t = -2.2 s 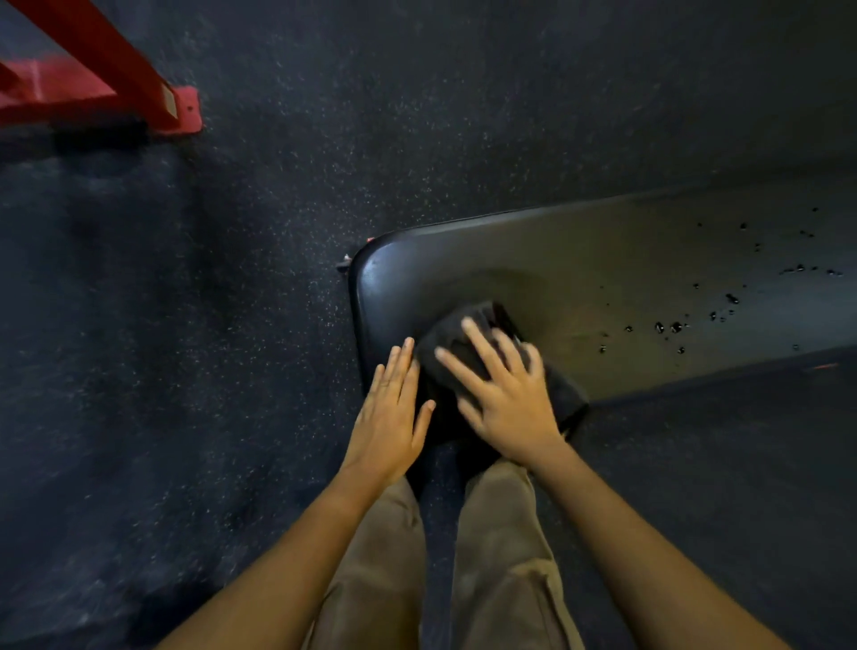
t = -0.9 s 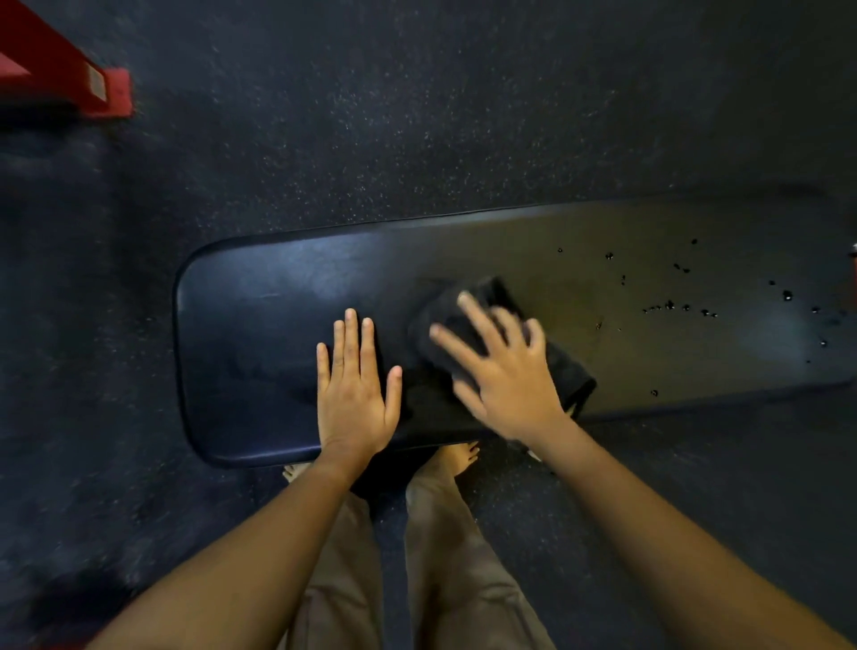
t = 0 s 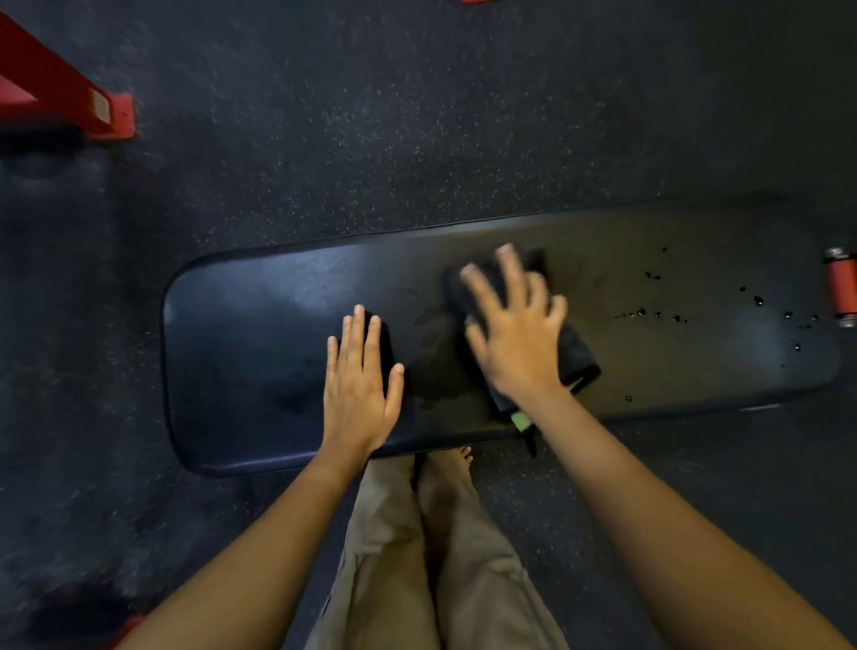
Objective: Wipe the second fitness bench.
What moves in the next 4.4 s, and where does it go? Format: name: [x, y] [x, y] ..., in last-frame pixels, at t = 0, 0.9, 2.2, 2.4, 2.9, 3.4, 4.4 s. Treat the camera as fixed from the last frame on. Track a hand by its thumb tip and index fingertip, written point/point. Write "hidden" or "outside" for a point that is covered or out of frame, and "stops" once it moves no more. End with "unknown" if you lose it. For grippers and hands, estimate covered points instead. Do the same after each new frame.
dark gray cleaning cloth with green underside: [522, 335] [622, 313] [834, 334] [831, 298] [823, 248] [835, 266] [765, 228]
left hand: [396, 362]/[372, 318] [444, 341]/[422, 300] [671, 300]/[647, 258] [701, 289]/[671, 249] [706, 283]/[672, 245] [705, 283]/[674, 245] [707, 270]/[672, 238]
right hand: [471, 319]/[474, 265] [580, 284]/[613, 240] [775, 324]/[785, 268] [774, 279]/[792, 220] [786, 211]/[812, 167] [826, 205]/[832, 189] [728, 174]/[726, 158]

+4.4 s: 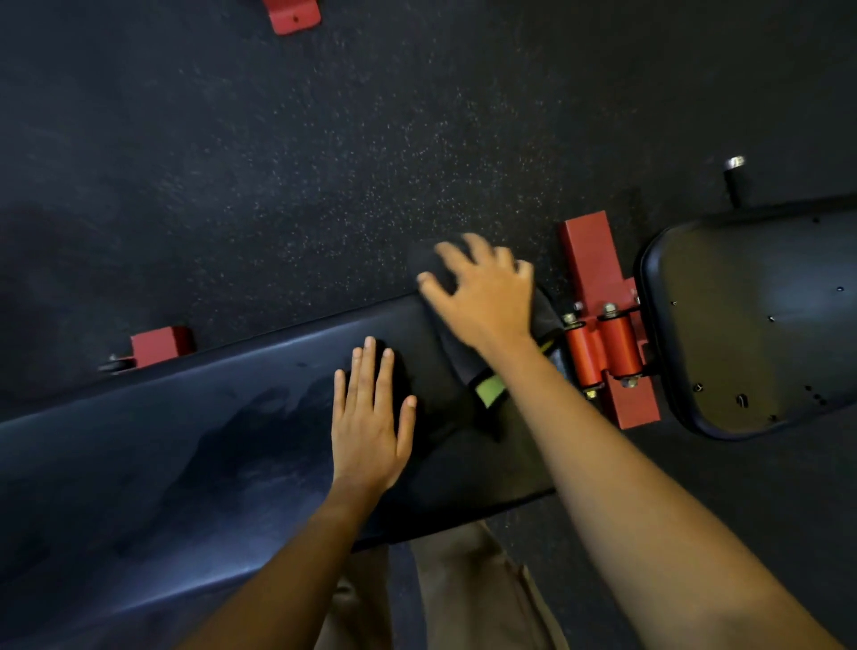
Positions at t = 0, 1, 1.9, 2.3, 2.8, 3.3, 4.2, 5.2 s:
dark gray cleaning cloth with green underside: [487, 319] [168, 402] [267, 391] [166, 397] [329, 354] [527, 312] [586, 421] [380, 577]
left hand: [409, 387]/[384, 347] [129, 471]/[102, 428] [128, 471]/[104, 428] [132, 458]/[108, 416] [284, 382]/[262, 341] [476, 337]/[461, 294] [518, 392]/[528, 355] [393, 481]/[415, 440]
right hand: [428, 272]/[445, 242] [85, 393]/[124, 362] [210, 369]/[241, 320] [74, 374]/[111, 341] [246, 317]/[282, 296] [482, 259]/[499, 242] [554, 376]/[586, 340] [387, 538]/[449, 547]

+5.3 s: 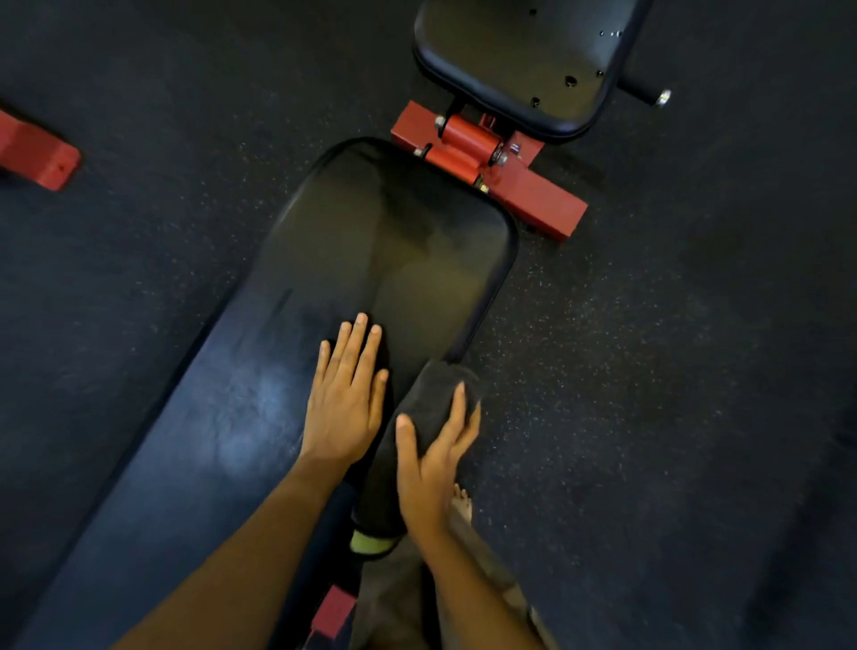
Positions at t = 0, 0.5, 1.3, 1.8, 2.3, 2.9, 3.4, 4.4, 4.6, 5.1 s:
dark gray cleaning cloth with green underside: [418, 450] [408, 455] outside outside outside outside [55, 618] [130, 509] [172, 446] [284, 287]
left hand: [379, 367]/[371, 326] [323, 493]/[311, 447] outside outside outside outside outside [54, 591]/[60, 569] [93, 536]/[98, 515] [238, 379]/[213, 368]
right hand: [396, 415]/[450, 376] [402, 410]/[469, 386] outside outside outside outside outside [34, 556]/[69, 500] [79, 490]/[105, 444] [201, 314]/[211, 277]

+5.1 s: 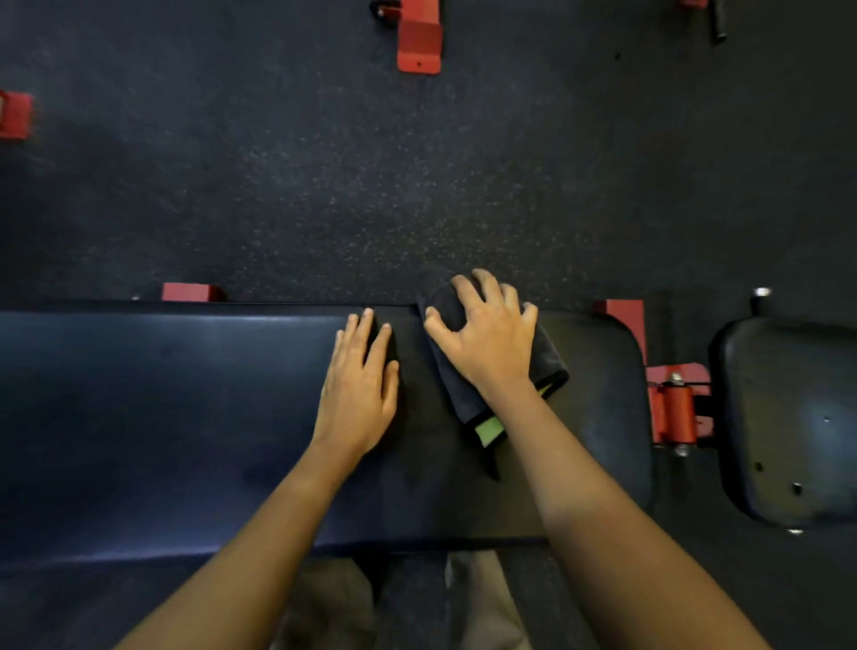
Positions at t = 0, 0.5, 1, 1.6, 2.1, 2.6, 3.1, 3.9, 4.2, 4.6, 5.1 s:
dark gray cleaning cloth with green underside: [490, 357] [643, 386] [647, 382] [585, 365] [529, 384] [475, 418] [397, 442] [169, 410] [188, 415] [70, 483] outside
left hand: [391, 364]/[383, 331] [564, 399]/[545, 363] [561, 415]/[544, 371] [469, 417]/[445, 379] [346, 431]/[326, 391] [282, 443]/[267, 398] [188, 463]/[170, 419] [53, 485]/[27, 444] [0, 483]/outside outside outside
right hand: [433, 308]/[456, 285] [605, 354]/[623, 315] [601, 333]/[640, 294] [525, 325]/[553, 279] [478, 340]/[515, 297] [424, 378]/[455, 328] [339, 419]/[358, 357] [109, 443]/[83, 372] [124, 414]/[131, 346] [47, 550]/outside outside

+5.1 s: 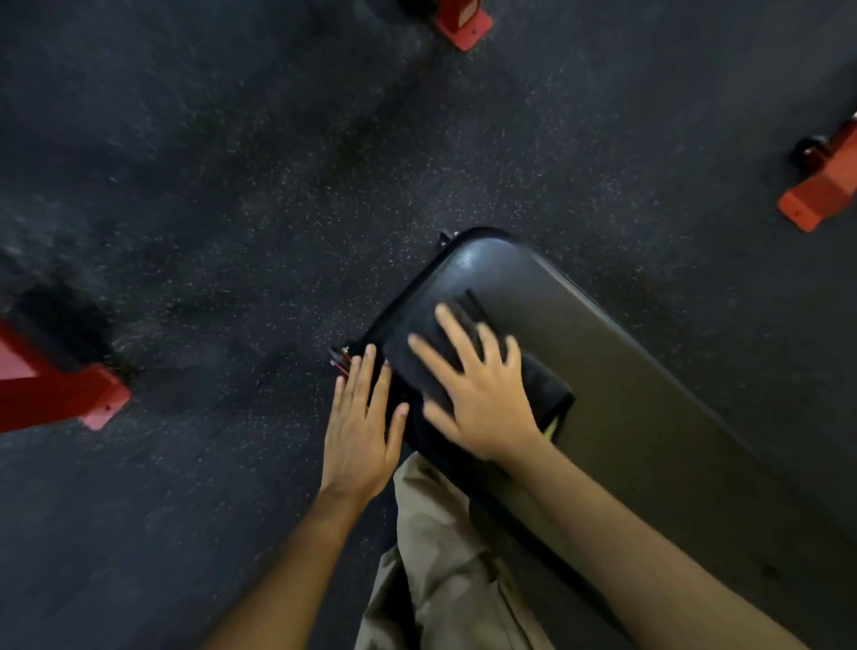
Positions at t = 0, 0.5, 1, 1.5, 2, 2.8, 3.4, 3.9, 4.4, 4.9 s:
dark gray cleaning cloth with green underside: [482, 375] [486, 293] [425, 424] [674, 562] outside outside outside outside outside outside
left hand: [402, 399]/[384, 353] [385, 385]/[356, 353] [301, 417]/[356, 396] [451, 464]/[486, 442] outside outside outside outside outside outside
right hand: [424, 396]/[420, 331] [420, 269]/[440, 216] [385, 456]/[356, 408] [641, 519]/[662, 458] outside outside outside outside outside outside

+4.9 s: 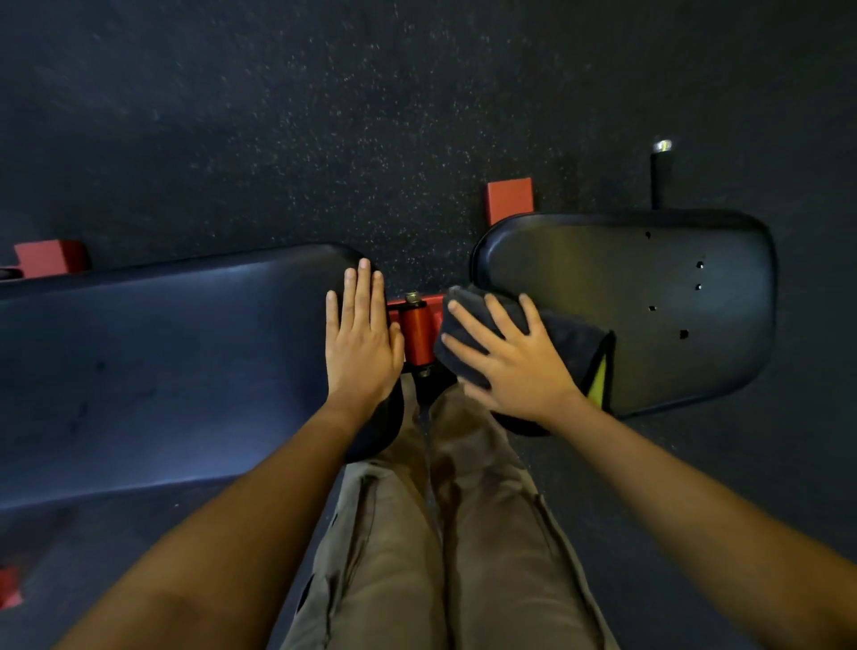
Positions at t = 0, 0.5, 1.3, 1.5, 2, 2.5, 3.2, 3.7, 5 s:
dark gray cleaning cloth with green underside: [528, 351] [598, 247] [769, 281] [757, 384] [776, 330] [772, 325] [595, 445] [543, 444] [529, 426]
left hand: [392, 324]/[368, 274] [518, 243]/[491, 209] [696, 252]/[692, 221] [744, 278]/[751, 236] [742, 278]/[755, 235] [741, 284]/[752, 242] [567, 350]/[587, 305] [563, 351]/[588, 306] [402, 346]/[392, 313]
right hand: [466, 378]/[454, 331] [528, 194]/[556, 181] [764, 199]/[758, 203] [785, 319]/[766, 312] [798, 261]/[801, 239] [795, 257]/[813, 235] [633, 415]/[671, 429] [566, 413]/[618, 435] [471, 424]/[469, 386]

